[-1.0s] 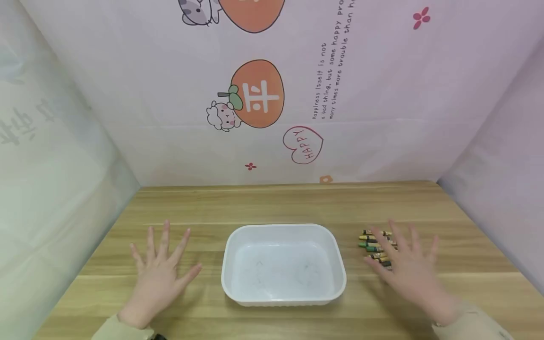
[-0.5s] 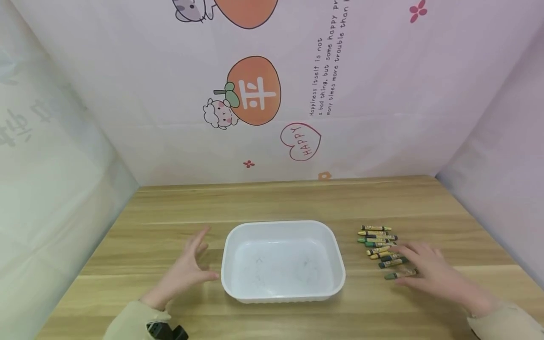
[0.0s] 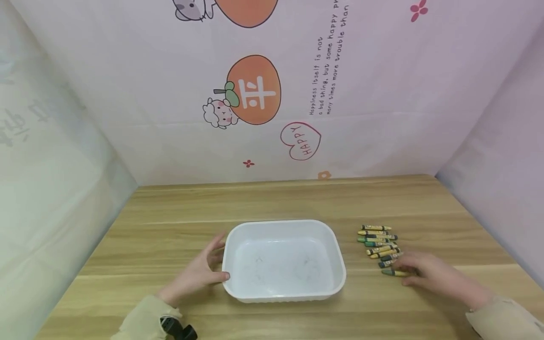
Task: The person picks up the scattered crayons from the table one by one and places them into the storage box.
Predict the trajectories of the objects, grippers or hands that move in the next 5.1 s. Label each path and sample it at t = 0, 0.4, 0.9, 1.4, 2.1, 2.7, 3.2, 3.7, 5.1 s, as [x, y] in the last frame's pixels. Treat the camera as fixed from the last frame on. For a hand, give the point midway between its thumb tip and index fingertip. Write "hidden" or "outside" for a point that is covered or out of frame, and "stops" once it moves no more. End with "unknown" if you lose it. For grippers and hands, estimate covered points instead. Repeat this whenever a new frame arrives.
teal crayon with yellow wrapper: [396, 273] [390, 266] [311, 224] [258, 246] [255, 250] stops
right hand: [401, 277] [393, 269] [315, 229] [262, 248] [259, 252] [257, 246] [285, 244] [349, 247] [395, 269]

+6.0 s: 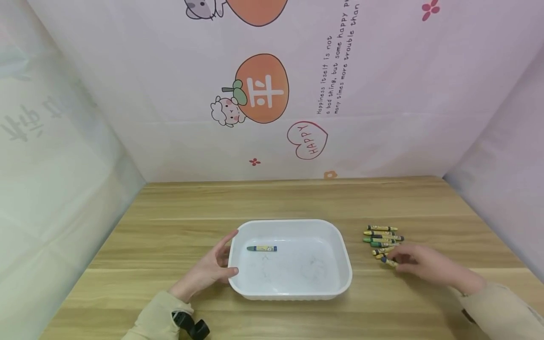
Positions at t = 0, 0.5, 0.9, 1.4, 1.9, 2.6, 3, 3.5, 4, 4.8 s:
dark teal crayon with yellow wrapper: [394, 264] [378, 253] [353, 240] [306, 229] [269, 246] [263, 251] stops
right hand: [396, 266] [375, 251] [351, 236] [304, 228] [267, 246] [262, 254] [262, 254] [265, 242] [305, 238] [381, 250]

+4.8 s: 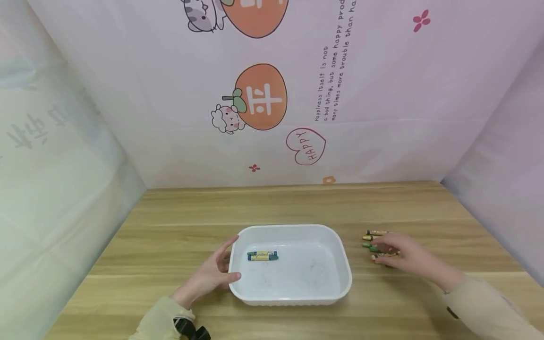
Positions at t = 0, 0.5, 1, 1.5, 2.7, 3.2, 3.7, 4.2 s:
blue crayon with yellow wrapper: [401, 263] [401, 263] [401, 267] [402, 270] [371, 249] [330, 235] [279, 242] [266, 258]
right hand: [379, 254] [395, 264] [399, 269] [400, 270] [371, 249] [329, 235] [278, 245] [263, 260]

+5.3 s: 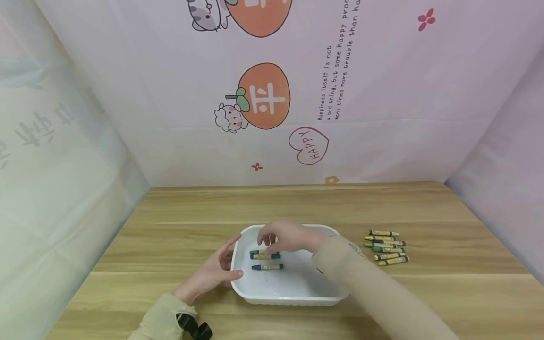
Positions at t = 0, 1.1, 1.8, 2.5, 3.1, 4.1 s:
golden yellow crayon: [394, 261] [394, 261] [394, 261] [392, 261] [390, 265] [361, 240]
right hand: [267, 250] [348, 247] [390, 256] [395, 266] [394, 268] [362, 241]

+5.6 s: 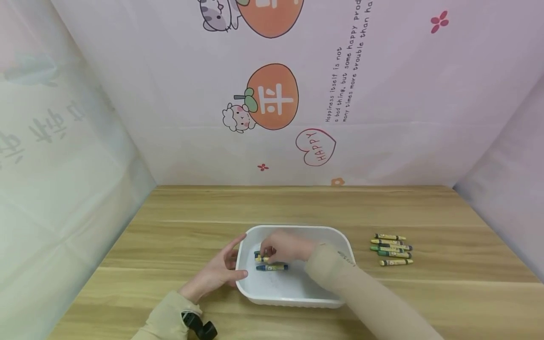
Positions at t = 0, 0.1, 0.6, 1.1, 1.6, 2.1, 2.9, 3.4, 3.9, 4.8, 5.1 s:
pale yellow crayon: [397, 262] [397, 262] [397, 262] [397, 262] [397, 262] [397, 262] [397, 262] [394, 267] [383, 256] [304, 234] [278, 243]
right hand: [270, 262] [270, 261] [273, 251] [292, 242] [333, 242] [377, 253] [391, 268] [391, 267] [380, 255] [302, 234] [276, 244]

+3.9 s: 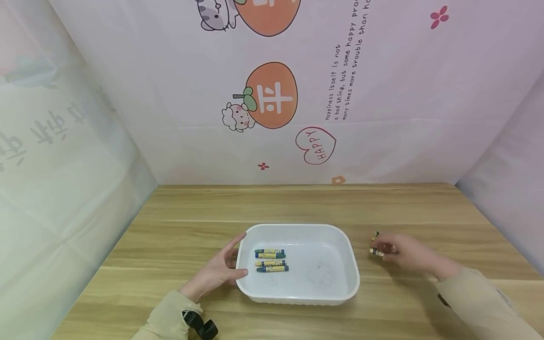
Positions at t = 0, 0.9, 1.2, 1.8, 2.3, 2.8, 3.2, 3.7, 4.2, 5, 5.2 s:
pale yellow crayon: [383, 255] [303, 233] [277, 242] [272, 257] stops
right hand: [381, 254] [301, 233] [276, 243] [269, 256] [271, 248] [291, 241] [322, 240] [356, 246] [388, 252] [394, 258] [394, 261]

